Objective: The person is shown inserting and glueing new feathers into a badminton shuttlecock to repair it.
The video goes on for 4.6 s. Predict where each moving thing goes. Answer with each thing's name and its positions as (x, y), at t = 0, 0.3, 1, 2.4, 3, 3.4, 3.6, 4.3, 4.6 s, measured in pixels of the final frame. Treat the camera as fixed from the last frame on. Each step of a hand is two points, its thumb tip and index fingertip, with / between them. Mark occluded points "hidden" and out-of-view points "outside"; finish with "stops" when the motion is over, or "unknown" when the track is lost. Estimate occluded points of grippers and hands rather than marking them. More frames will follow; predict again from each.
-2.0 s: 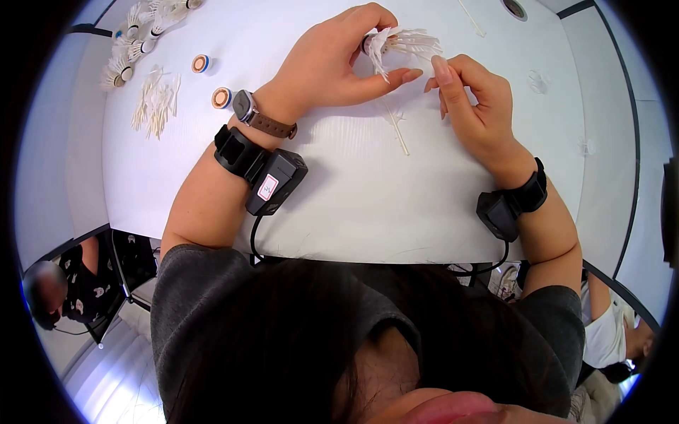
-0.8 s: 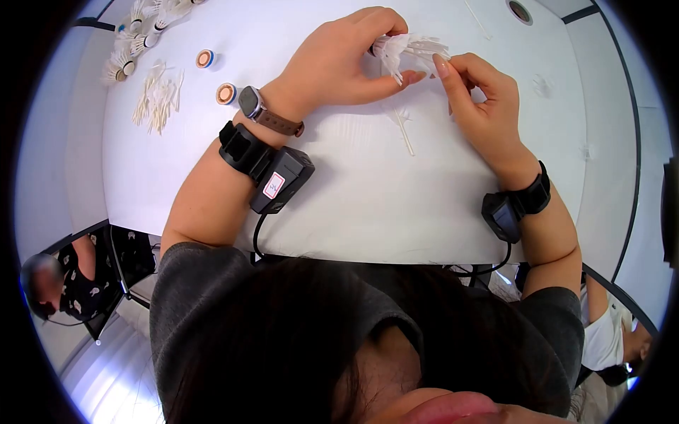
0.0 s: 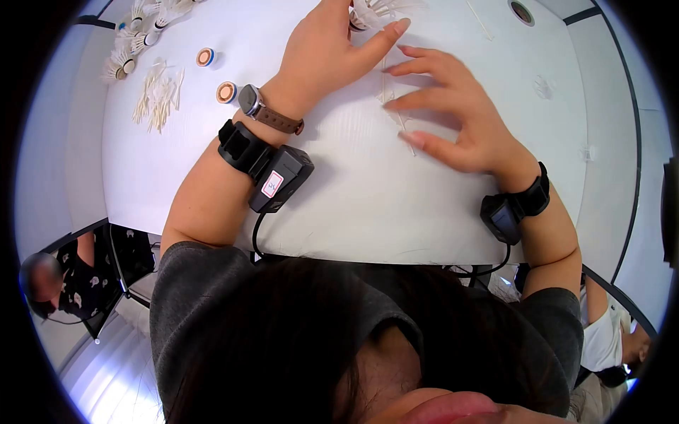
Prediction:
white feather shuttlecock with blue band: (376, 12) (374, 12) (368, 11) (376, 15) (381, 17) (377, 15) (378, 17) (386, 20) (395, 27)
white feather: (385, 85) (389, 83) hidden (420, 47) (421, 48) (420, 45) (417, 43) (418, 50) (423, 56)
left hand: (402, 24)/outside (402, 21)/outside (395, 15)/outside (392, 28)/(386, 14) (397, 36)/(395, 14) (394, 30)/(390, 11) (393, 31)/(386, 15) (407, 34)/(400, 17) (410, 50)/(401, 24)
right hand: (413, 133)/(407, 109) (403, 139)/(392, 103) (402, 115)/(394, 80) (431, 68)/(423, 43) (434, 67)/(423, 43) (441, 65)/(426, 38) (451, 72)/(433, 29) (424, 73)/(421, 52) (423, 74)/(427, 58)

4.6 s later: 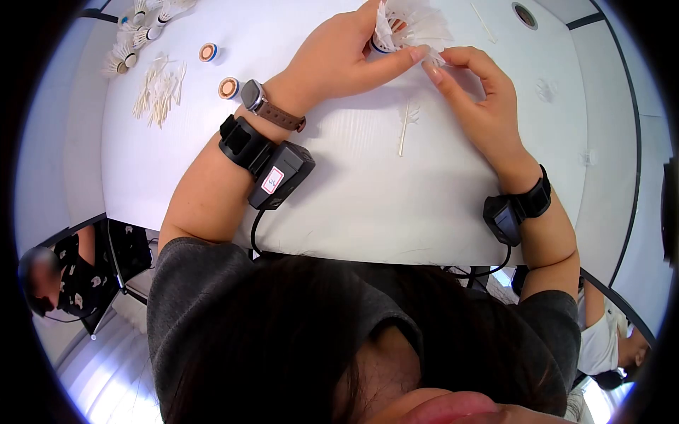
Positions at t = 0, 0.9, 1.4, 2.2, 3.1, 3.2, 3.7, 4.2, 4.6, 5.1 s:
white feather shuttlecock with blue band: (406, 28) (414, 36) (417, 35) (390, 17) (412, 27) (414, 30) (415, 36) (417, 36) (418, 36) (419, 41)
white feather: (433, 57) (445, 56) (446, 55) (455, 54) (452, 55) (451, 54) (450, 52) (449, 71) (444, 73) (442, 54)
left hand: (421, 51)/(412, 25) (428, 64)/(404, 38) (429, 64)/(412, 33) (419, 34)/(388, 7) (417, 53)/(406, 18) (419, 56)/(408, 20) (421, 60)/(412, 22) (423, 59)/(412, 22) (421, 61)/(412, 24) (421, 65)/(415, 27)
right hand: (432, 75)/(436, 60) (448, 60)/(445, 50) (452, 62)/(446, 41) (470, 58)/(472, 70) (462, 71)/(477, 86) (460, 71)/(476, 88) (460, 72)/(474, 88) (439, 89)/(458, 102) (434, 93)/(452, 104) (446, 74)/(455, 89)

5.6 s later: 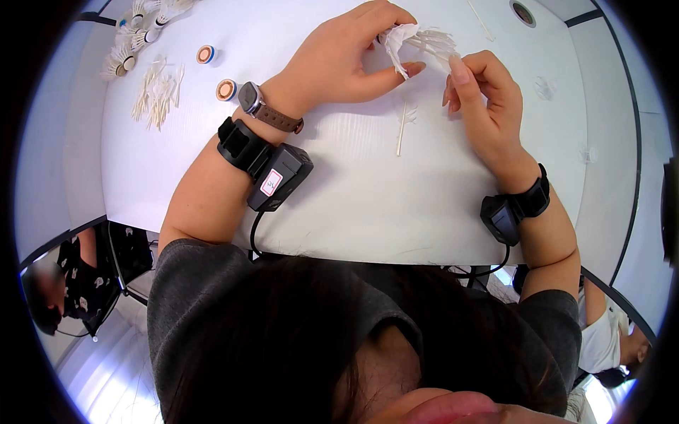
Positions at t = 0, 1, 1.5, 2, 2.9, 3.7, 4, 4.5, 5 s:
white feather shuttlecock with blue band: (414, 42) (413, 38) (413, 40) (413, 41) (417, 42) (417, 45) (417, 45) (415, 40) (388, 16)
left hand: (418, 67)/(413, 31) (415, 64)/(413, 28) (415, 64)/(414, 29) (415, 65)/(412, 29) (415, 65)/(415, 25) (413, 66)/(417, 30) (409, 69)/(415, 31) (412, 67)/(418, 31) (408, 36)/(397, 9)
right hand: (450, 68)/(449, 82) (449, 68)/(443, 77) (453, 65)/(441, 78) (453, 64)/(445, 76) (452, 64)/(438, 66) (446, 62)/(441, 63) (444, 63)/(440, 64) (463, 54)/(460, 81) (440, 79)/(442, 93)

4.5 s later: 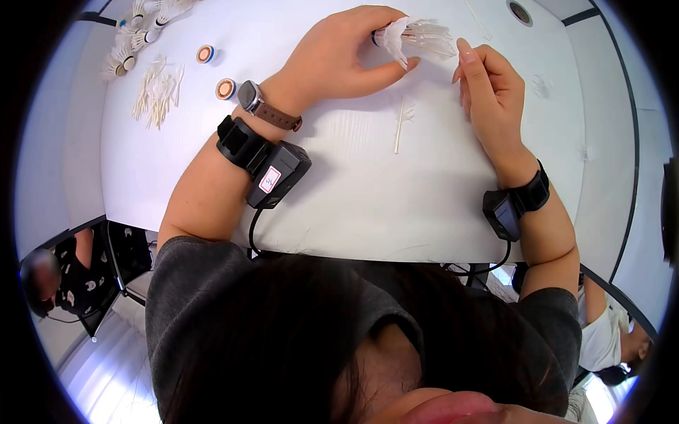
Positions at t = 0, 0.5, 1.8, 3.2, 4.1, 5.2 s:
white feather shuttlecock with blue band: (411, 38) (384, 15) (360, 10) (356, 12) (405, 58) (405, 61)
white feather: (400, 122) (400, 122) hidden hidden (455, 67) (457, 50)
left hand: (407, 65)/(413, 29) (403, 35)/(392, 8) (382, 11)/outside (379, 24)/outside (392, 67)/(402, 41) (401, 64)/(411, 43)
right hand: (457, 51)/(456, 78) (435, 76)/(438, 90) (407, 122)/(392, 92) (442, 69)/(421, 50) (442, 71)/(463, 8) (494, 41)/(472, 50)

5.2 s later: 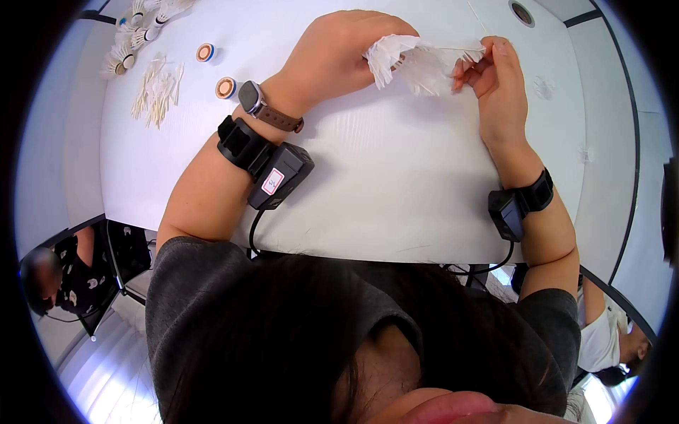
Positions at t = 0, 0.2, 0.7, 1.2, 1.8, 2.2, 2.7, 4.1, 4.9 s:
white feather shuttlecock with blue band: (408, 61) (408, 66) (407, 67) (408, 71) (408, 72) (409, 76) (408, 81) (412, 76) (413, 76)
left hand: (405, 65)/(414, 44) (406, 67)/(417, 48) (399, 62)/(421, 45) (406, 62)/(422, 45) (405, 62)/(422, 48) (399, 64)/(419, 53) (393, 73)/(415, 62) (388, 71)/(415, 54) (390, 72)/(415, 55)
right hand: (498, 43)/(475, 52) (492, 41)/(478, 65) (490, 42)/(482, 70) (492, 42)/(479, 70) (490, 43)/(473, 65) (488, 41)/(472, 67) (484, 43)/(474, 73) (484, 41)/(470, 61) (469, 45)/(463, 54)

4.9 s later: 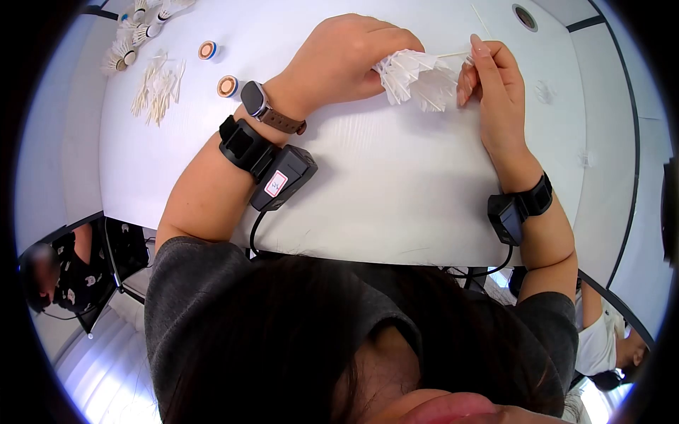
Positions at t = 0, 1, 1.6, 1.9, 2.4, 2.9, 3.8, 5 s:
white feather shuttlecock with blue band: (416, 77) (416, 75) (414, 74) (414, 74) (407, 48) (418, 29) (424, 55) (423, 58)
white feather: (456, 56) (458, 51) (465, 51) (457, 52) (480, 52) (473, 60) (477, 59) (452, 68)
left hand: (392, 73)/(418, 56) (393, 71)/(417, 54) (395, 71)/(417, 53) (393, 70)/(414, 52) (391, 58)/(397, 29) (402, 51)/(397, 14) (408, 66)/(401, 30) (400, 75)/(419, 39)
right hand: (473, 47)/(466, 55) (479, 42)/(465, 62) (454, 49)/(451, 59) (467, 43)/(455, 64) (492, 42)/(486, 69) (491, 63)/(476, 65) (481, 62)/(476, 59) (434, 76)/(442, 81)

